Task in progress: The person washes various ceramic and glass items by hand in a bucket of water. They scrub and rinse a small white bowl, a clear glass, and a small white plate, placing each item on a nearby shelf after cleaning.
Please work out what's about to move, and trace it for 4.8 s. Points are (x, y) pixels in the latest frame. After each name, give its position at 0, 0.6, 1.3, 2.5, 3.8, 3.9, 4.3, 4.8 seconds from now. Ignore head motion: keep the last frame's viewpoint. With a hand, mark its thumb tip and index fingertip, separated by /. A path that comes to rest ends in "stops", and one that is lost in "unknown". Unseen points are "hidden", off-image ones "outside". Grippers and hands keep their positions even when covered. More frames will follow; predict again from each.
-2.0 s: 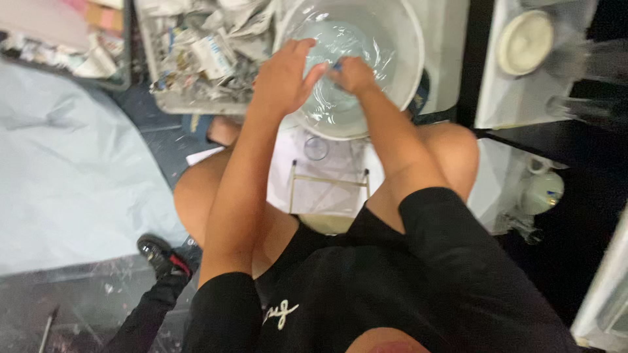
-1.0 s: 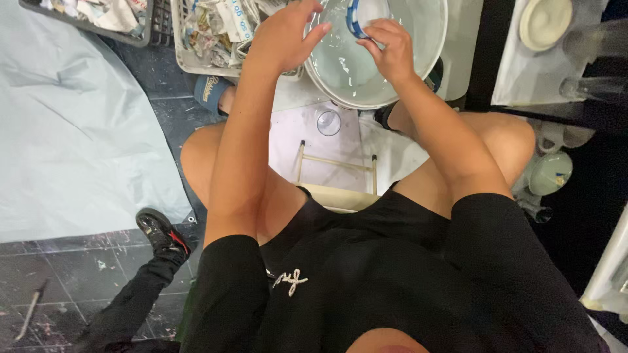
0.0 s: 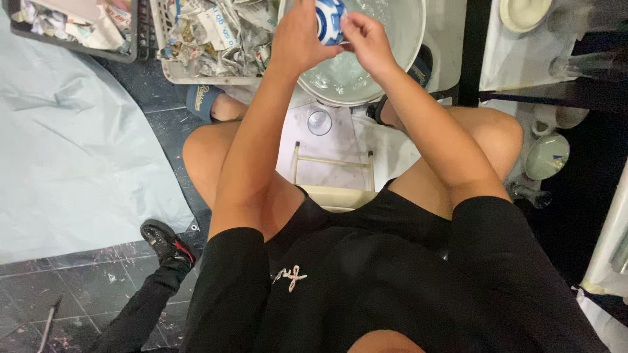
blue and white patterned small bowl: (329, 22) (341, 26) (334, 17) (335, 23) (348, 26) (375, 29) (493, 169) hidden
left hand: (343, 47)/outside (351, 56)/(328, 6) (349, 44)/outside (342, 50)/(317, 1) (344, 46)/outside (353, 55)/outside (358, 68)/(378, 29) (356, 79)/(375, 53)
right hand: (345, 21)/(336, 21) (375, 3)/outside outside outside (337, 6)/(336, 3) (353, 27)/(361, 13) (456, 157)/(469, 162) (492, 141)/(498, 144)

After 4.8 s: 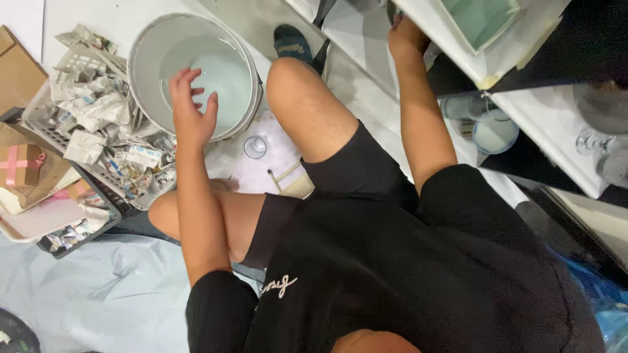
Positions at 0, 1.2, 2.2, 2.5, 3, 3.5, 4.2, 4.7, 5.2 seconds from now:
small white ceramic plate: outside outside outside (144, 44) (192, 53) (228, 74) (184, 84) (181, 69) (179, 70)
left hand: (215, 96)/(200, 70) (183, 75)/(167, 55) (187, 70)/(157, 46) (159, 61)/(166, 55) (218, 100)/(210, 101) (221, 100)/(212, 104) (184, 95)/(163, 91) (189, 73)/(178, 76) (203, 86)/(171, 76)
right hand: (399, 14)/(410, 10) (286, 12)/(278, 14) outside (193, 43)/(209, 50) (204, 38)/(205, 35) (243, 66)/(245, 59) (213, 62)/(214, 62) (194, 55)/(197, 53) (201, 59)/(193, 51)

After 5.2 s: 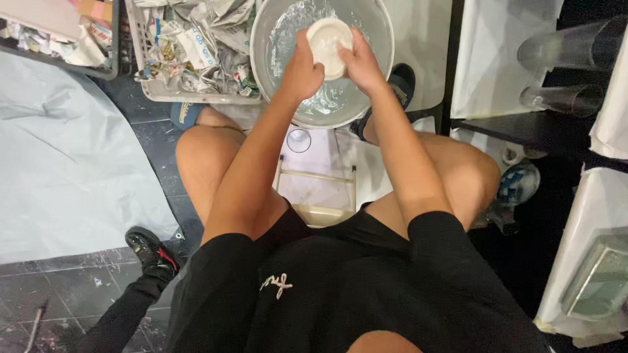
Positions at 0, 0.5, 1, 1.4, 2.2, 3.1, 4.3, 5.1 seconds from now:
small white ceramic plate: (329, 47) (359, 15) (345, 46) (342, 49) (324, 45) (321, 49) (324, 49) (341, 43)
left hand: (318, 65)/(305, 29) (330, 81)/(327, 65) (330, 86)/(324, 71) (322, 84)/(315, 68) (312, 39)/(305, 37) (303, 35)/(300, 38) (320, 53)/(307, 33) (322, 74)/(323, 79)
right hand: (340, 48)/(340, 33) (373, 19)/(363, 5) (357, 46)/(359, 34) (357, 49)/(359, 36) (340, 35)/(339, 34) (346, 27)/(339, 37) (328, 42)/(334, 31) (350, 37)/(355, 22)

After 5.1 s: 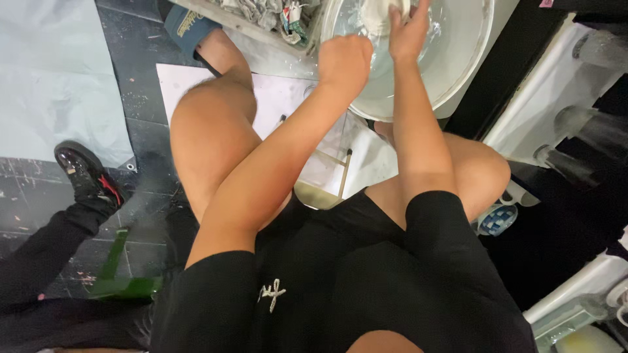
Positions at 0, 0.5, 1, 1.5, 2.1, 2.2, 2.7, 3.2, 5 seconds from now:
small white ceramic plate: (383, 14) (376, 27) (372, 27) (401, 38) (402, 23) (388, 8) (366, 23) (379, 42) hidden
left hand: (360, 55)/(358, 60) (367, 58)/(362, 56) (365, 61)/(366, 51) (414, 26)/(401, 15) (384, 47)/(384, 13) (370, 56)/(373, 22) (379, 89)/(386, 79) (368, 38)/(378, 22) (376, 45)/outside
right hand: (395, 10)/outside (389, 18)/(390, 21) (387, 20)/(387, 14) (398, 7)/(386, 7) (407, 11)/(409, 1) (408, 2)/outside (380, 22)/(382, 19) (382, 41)/(381, 28) unknown

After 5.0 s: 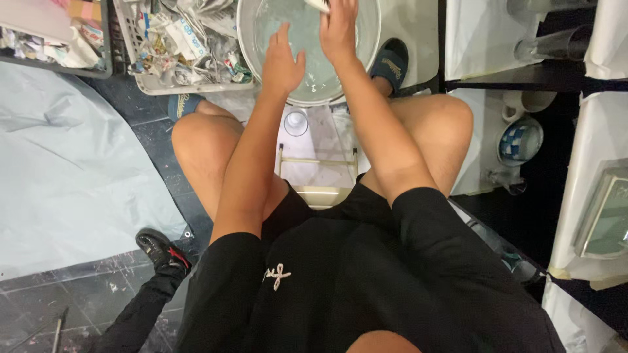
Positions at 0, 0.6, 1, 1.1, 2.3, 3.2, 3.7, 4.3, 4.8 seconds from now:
small white ceramic plate: hidden (306, 12) (311, 12) (312, 12) (381, 80) (456, 114) (503, 107) stops
left hand: (301, 53)/(283, 21) (303, 57)/(287, 29) (305, 58)/(290, 32) (304, 57)/(290, 31) (362, 62)/(360, 74) (320, 76)/(327, 58) (355, 58)/(364, 39) (341, 58)/(348, 33) (333, 46)/(344, 8)

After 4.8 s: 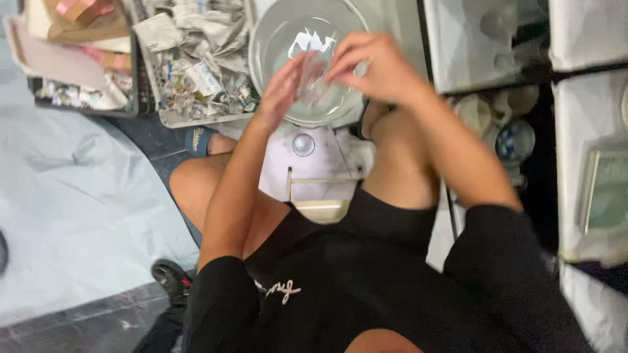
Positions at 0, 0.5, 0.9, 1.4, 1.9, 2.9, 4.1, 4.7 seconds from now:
clear drinking glass: (313, 77) (291, 71) (314, 95) (304, 83) (302, 63) (298, 76) (294, 70) (300, 77)
left hand: (300, 87)/(309, 54) (305, 72)/(288, 64) (324, 73)/(319, 86) (316, 91)/(301, 75) (311, 81)/(297, 44) (310, 94)/(293, 59) (308, 88)/(284, 58) (309, 96)/(288, 66)
right hand: (338, 79)/(332, 74) (326, 48)/(327, 33) (338, 41)/(341, 18) (346, 48)/(343, 26) (326, 58)/(314, 43) (317, 90)/(291, 78) (322, 72)/(302, 52) (317, 65)/(308, 49)

